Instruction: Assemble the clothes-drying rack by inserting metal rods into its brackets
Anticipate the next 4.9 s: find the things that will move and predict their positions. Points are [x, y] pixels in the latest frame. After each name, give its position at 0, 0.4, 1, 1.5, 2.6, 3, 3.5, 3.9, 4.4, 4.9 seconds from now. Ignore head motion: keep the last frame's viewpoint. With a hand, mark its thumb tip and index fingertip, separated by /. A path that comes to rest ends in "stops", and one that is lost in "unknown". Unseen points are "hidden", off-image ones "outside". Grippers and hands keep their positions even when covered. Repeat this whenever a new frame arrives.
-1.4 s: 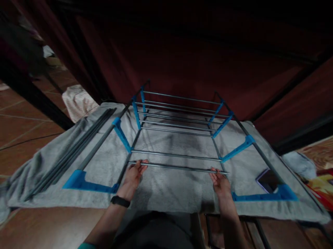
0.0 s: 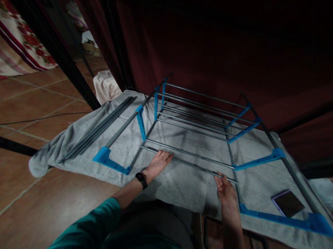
gray metal rod: [187, 163] [187, 164] [186, 164] [183, 162] [183, 164] [179, 162] [179, 161] [179, 163] [186, 167] [186, 166]
left hand: [164, 160]/[173, 156] [164, 160]/[171, 157] [156, 156]/[163, 154] [152, 154]/[154, 151] [153, 156]/[154, 153] [154, 155]/[153, 151] [152, 157]/[153, 153] [154, 155]/[155, 152] [143, 144]/[141, 138] [143, 144]/[145, 141]
right hand: [222, 178]/[223, 178] [222, 177]/[222, 178] [222, 177]/[223, 180] [221, 175]/[222, 177] [221, 176]/[221, 178] [223, 173]/[221, 177] [222, 171]/[219, 176] [221, 170]/[221, 173] [193, 158]/[191, 154] [192, 157]/[187, 155]

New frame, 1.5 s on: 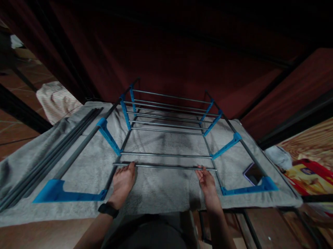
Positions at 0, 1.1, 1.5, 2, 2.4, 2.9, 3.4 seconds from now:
left hand: [132, 168]/[134, 164] [133, 169]/[134, 165] [134, 168]/[134, 164] [132, 171]/[134, 165] [134, 169]/[135, 164] [118, 160]/[115, 153] [119, 159]/[121, 155]
right hand: [203, 168]/[204, 169] [203, 169]/[203, 170] [204, 166]/[203, 169] [202, 165]/[202, 169] [202, 163]/[202, 166] [175, 159]/[173, 157] [175, 159]/[170, 158]

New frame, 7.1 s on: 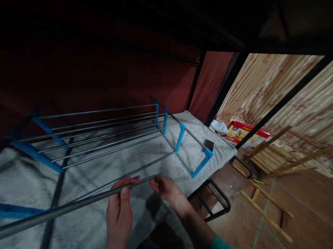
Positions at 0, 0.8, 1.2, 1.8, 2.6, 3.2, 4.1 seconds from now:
gray metal rod: [96, 197] [141, 188] [133, 193] [135, 188] [143, 184] [145, 184] [134, 190]
left hand: [125, 186]/[127, 180] [133, 197]/[139, 191] [127, 199]/[131, 194] [103, 209]/[111, 202] [90, 215]/[102, 208] [88, 217]/[100, 208] [69, 225]/[60, 228]
right hand: [153, 178]/[156, 179] [169, 168]/[171, 167] [171, 163]/[175, 165] [175, 164]/[177, 165] stops

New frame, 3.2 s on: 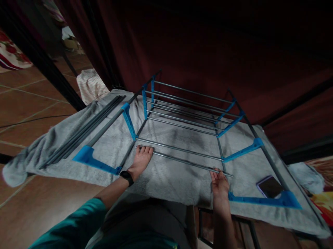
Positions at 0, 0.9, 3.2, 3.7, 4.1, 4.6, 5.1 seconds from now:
gray metal rod: [183, 162] [175, 160] [169, 156] [169, 157] [172, 158] [176, 159] [178, 160]
left hand: [147, 153]/[153, 153] [140, 149]/[136, 147] unknown
right hand: [219, 171]/[220, 173] [217, 170]/[219, 172] [216, 164]/[217, 168] [215, 166]/[217, 168] [216, 167]/[218, 169] [215, 170]/[217, 170] unknown

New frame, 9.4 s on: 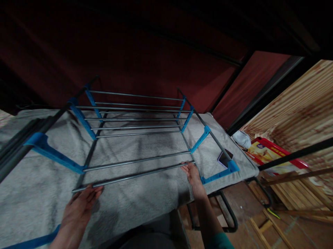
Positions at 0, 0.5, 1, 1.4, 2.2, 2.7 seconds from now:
gray metal rod: [143, 174] [144, 174] [147, 175] [148, 175] [149, 172] [149, 169]
right hand: [186, 164]/[187, 164] [187, 163]/[188, 164] [188, 164]/[189, 165] [188, 166]/[188, 165] [189, 165]/[190, 165] [192, 168]/[192, 165]

